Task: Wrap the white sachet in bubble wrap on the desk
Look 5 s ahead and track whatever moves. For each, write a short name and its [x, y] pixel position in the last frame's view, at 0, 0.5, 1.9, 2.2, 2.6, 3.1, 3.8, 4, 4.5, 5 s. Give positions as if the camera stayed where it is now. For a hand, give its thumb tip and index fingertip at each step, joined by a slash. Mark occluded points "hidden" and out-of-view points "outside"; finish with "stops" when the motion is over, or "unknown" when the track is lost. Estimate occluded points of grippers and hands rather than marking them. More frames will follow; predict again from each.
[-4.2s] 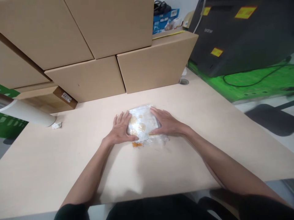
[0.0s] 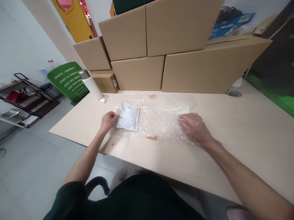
white sachet with yellow dots: [128, 118] [123, 118] [144, 119] [159, 119] [174, 119] [175, 118] [178, 132] [182, 131] [169, 118] [167, 117]
clear bubble wrap sheet: [154, 119] [151, 118] [160, 120] [171, 117] [179, 115] [179, 114] [179, 128] [183, 136] [171, 121] [171, 122]
left hand: [119, 115]/[117, 118] [115, 118]/[111, 116] [136, 113]/[131, 109] [156, 111]/[157, 106] [183, 128]/[183, 120] [182, 131]/[183, 124] [171, 113]/[170, 99] [166, 113]/[172, 103] [160, 103]/[157, 100] [163, 129]/[161, 107]
right hand: [180, 121]/[177, 119] [148, 125]/[146, 122] [148, 118]/[147, 123] [163, 115]/[156, 116] [193, 118]/[191, 115] [176, 100]/[177, 100] [181, 121]/[179, 115] [187, 122]/[184, 115] [178, 106]/[180, 101] [171, 122]/[172, 108]

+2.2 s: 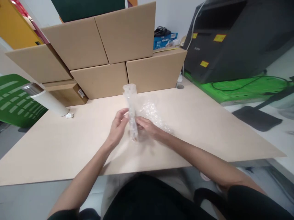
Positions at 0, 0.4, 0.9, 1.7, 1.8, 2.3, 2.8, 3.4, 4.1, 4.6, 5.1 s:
white sachet with yellow dots: [133, 122] [147, 118] [147, 117] [151, 129] [152, 127] [143, 118] stops
clear bubble wrap sheet: [142, 117] [149, 113] [149, 113] [151, 125] [154, 131] [145, 120] stops
left hand: [128, 115]/[128, 110] [154, 124]/[153, 117] [155, 126]/[154, 120] [141, 114]/[138, 102] [136, 115]/[140, 105] [132, 107]/[129, 104] [140, 129]/[134, 110] [138, 133]/[133, 108] [136, 132]/[133, 109] [137, 132]/[133, 109] [139, 131]/[135, 109]
right hand: [135, 117]/[130, 120] [159, 113]/[157, 111] [143, 101]/[145, 101] [150, 118]/[148, 114] [154, 118]/[151, 113] [147, 106]/[148, 101] [144, 121]/[143, 109] [150, 133]/[145, 110] [150, 121]/[151, 104] [148, 118]/[146, 115] [148, 122]/[146, 112]

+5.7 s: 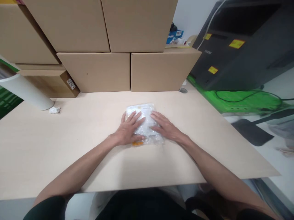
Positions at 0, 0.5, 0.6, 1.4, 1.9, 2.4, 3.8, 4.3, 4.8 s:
white sachet with yellow dots: [142, 122] [144, 123] [145, 123] [152, 134] [151, 139] [137, 132] [122, 129] [111, 131] [110, 131]
clear bubble wrap sheet: [145, 125] [146, 127] [147, 127] [153, 130] [153, 139] [155, 128] [149, 123] [141, 124] [145, 125]
left hand: [145, 138]/[145, 119] [133, 116]/[127, 118] [131, 113]/[126, 120] [135, 117]/[134, 110] [169, 175]/[168, 146] [132, 150]/[132, 132] [109, 133]/[105, 138] [97, 137]/[94, 144] [95, 135]/[89, 130]
right hand: [152, 127]/[149, 115] [158, 122]/[157, 111] [160, 123]/[158, 110] [160, 122]/[154, 124] [156, 130]/[153, 129] [169, 114]/[166, 112] unknown

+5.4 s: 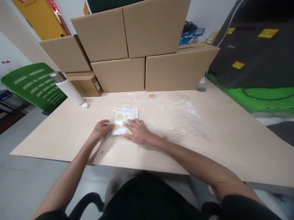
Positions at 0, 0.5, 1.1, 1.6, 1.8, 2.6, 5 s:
white sachet with yellow dots: [125, 122] [134, 115] [153, 119] [153, 119] [167, 118] [179, 113] [158, 118]
clear bubble wrap sheet: [156, 118] [162, 115] [165, 114] [169, 114] [178, 111] [179, 109] [160, 123]
left hand: [115, 124]/[112, 124] [123, 111]/[133, 116] [163, 132]/[163, 123] [145, 112]/[139, 108] [162, 112]/[160, 107] [188, 128]/[187, 118] [151, 105]/[141, 101]
right hand: [122, 135]/[123, 125] [134, 124]/[129, 119] [166, 120]/[163, 120] [158, 117]/[154, 122] [170, 113]/[162, 115] [184, 110]/[185, 110] unknown

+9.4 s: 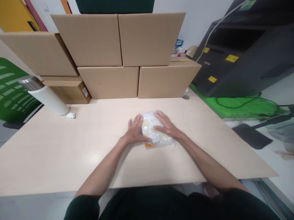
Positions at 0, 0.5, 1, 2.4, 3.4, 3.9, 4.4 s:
white sachet with yellow dots: [154, 126] [155, 125] [156, 126] hidden [143, 116] [149, 119] [116, 122]
clear bubble wrap sheet: [156, 130] [156, 129] [158, 130] [153, 121] [161, 123] [168, 122] [154, 125]
right hand: [154, 127]/[153, 114] [160, 121]/[162, 111] [167, 121]/[165, 119] [179, 112]/[180, 110] [179, 111]/[172, 114] [178, 115]/[180, 113] [180, 114]/[184, 113]

